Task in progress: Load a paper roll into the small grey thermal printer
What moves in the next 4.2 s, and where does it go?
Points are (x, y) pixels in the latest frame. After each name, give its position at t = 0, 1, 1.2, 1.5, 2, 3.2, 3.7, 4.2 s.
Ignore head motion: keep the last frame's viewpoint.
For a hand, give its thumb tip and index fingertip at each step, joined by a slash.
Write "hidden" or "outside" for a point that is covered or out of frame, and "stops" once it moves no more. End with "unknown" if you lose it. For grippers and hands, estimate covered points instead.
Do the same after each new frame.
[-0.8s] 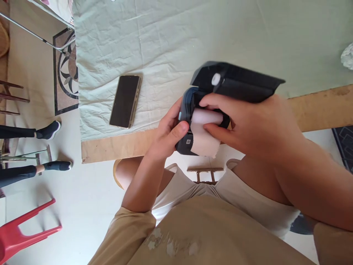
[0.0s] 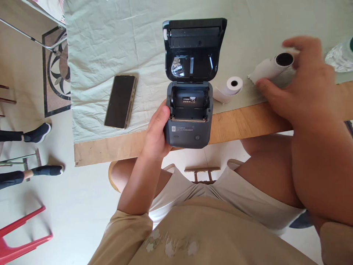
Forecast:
small grey thermal printer: (189, 116) (191, 116) (190, 117) (189, 118) (192, 115) (195, 112) stops
white paper roll with narrow core: (229, 89) (208, 96) (200, 99) (191, 107) (194, 118) (195, 140) (192, 138) (194, 137)
left hand: (156, 102)/(181, 103) (167, 107)/(183, 99) (170, 108)/(184, 98) (171, 110)/(183, 98) (185, 133)/(183, 99) (178, 120)/(187, 98) (179, 119)/(187, 100) (152, 103)/(181, 102)

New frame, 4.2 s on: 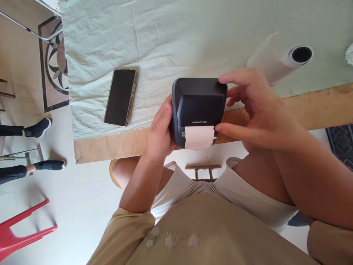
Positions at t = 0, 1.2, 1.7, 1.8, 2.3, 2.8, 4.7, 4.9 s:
small grey thermal printer: (199, 110) (199, 119) (198, 111) (195, 113) (197, 111) (198, 111) (197, 115) (197, 116)
white paper roll with narrow core: (199, 136) (206, 112) (255, 83) (233, 98) (239, 85) stops
thin white paper roll with wide black core: (287, 63) (287, 63) (287, 63) (287, 63) (287, 63) (322, 27) (216, 99) (198, 104)
left hand: (154, 99)/(185, 98) (183, 124)/(198, 95) (173, 98)/(189, 93) (174, 98)/(189, 91) (174, 104)/(189, 89) (176, 103)/(190, 89) (179, 109)/(189, 91) (179, 111)/(189, 91)
right hand: (214, 124)/(210, 84) (209, 122)/(199, 101) (227, 100)/(235, 90) (224, 106)/(224, 96) (280, 76)/(313, 23) (296, 55)/outside (207, 105)/(208, 96) (204, 107)/(203, 103)

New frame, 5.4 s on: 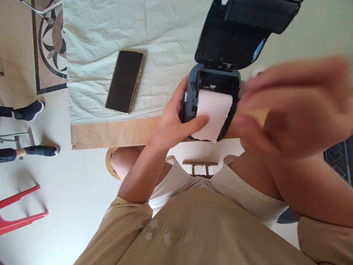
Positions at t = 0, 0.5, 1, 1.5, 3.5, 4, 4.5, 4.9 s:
white paper roll with narrow core: (258, 74) (258, 74) (258, 74) (258, 74) (258, 74) (258, 74) (274, 67) (260, 86)
thin white paper roll with wide black core: (214, 107) (216, 111) (209, 136) (208, 134) outside (317, 56) (335, 41) (335, 41)
left hand: (200, 119)/(199, 76) (206, 130)/(199, 75) (213, 120)/(206, 81) (213, 112)/(201, 78) (185, 89)/(204, 85) (181, 86)/(200, 83) (181, 86)/(200, 85) (170, 86)/(196, 85)
right hand: (232, 114)/(228, 95) (243, 99)/(241, 69) (219, 117)/(221, 74) (214, 114)/(215, 80) (309, 53)/(318, 37) (265, 84)/(287, 40) (259, 76)/(273, 43) (264, 74)/(257, 67)

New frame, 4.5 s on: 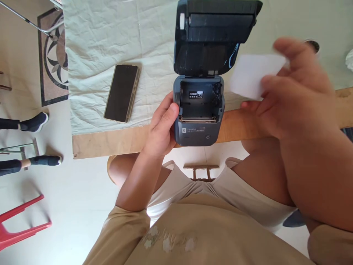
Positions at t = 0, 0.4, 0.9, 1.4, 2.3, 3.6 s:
white paper roll with narrow core: (255, 76) (243, 93) (253, 91) (212, 97) (202, 116) (200, 133)
left hand: (170, 97)/(189, 94) (161, 97)/(186, 95) (170, 97)/(189, 95) (169, 98)/(189, 96) (195, 125)/(190, 98) (186, 119)/(192, 89)
right hand: (245, 83)/(255, 52) (247, 83)/(244, 74) (247, 82)/(244, 71) (201, 112)/(199, 94) (226, 114)/(221, 99) (206, 120)/(202, 78)

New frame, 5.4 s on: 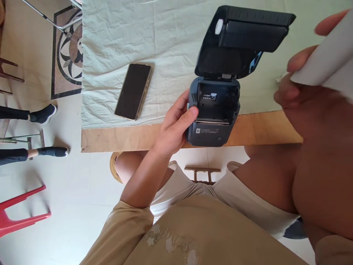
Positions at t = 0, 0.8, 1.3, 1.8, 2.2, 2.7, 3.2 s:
thin white paper roll with wide black core: hidden (305, 65) (330, 62) (238, 102) (212, 103) (214, 116) (215, 137)
left hand: (193, 110)/(205, 95) (188, 106)/(206, 94) (189, 107)/(204, 93) (193, 103)/(205, 96) (195, 109)/(205, 94) (205, 124)/(203, 93) (206, 137)/(204, 93)

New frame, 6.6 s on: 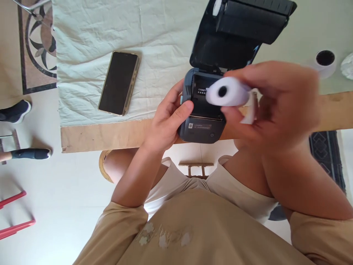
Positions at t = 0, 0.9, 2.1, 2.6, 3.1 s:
small grey thermal printer: (204, 107) (207, 104) (209, 102) stops
white paper roll with narrow core: hidden (210, 110) (204, 132) stops
left hand: (188, 104)/(198, 83) (197, 119)/(194, 80) (191, 114)/(193, 84) (195, 112)/(196, 86) (174, 86)/(195, 87)

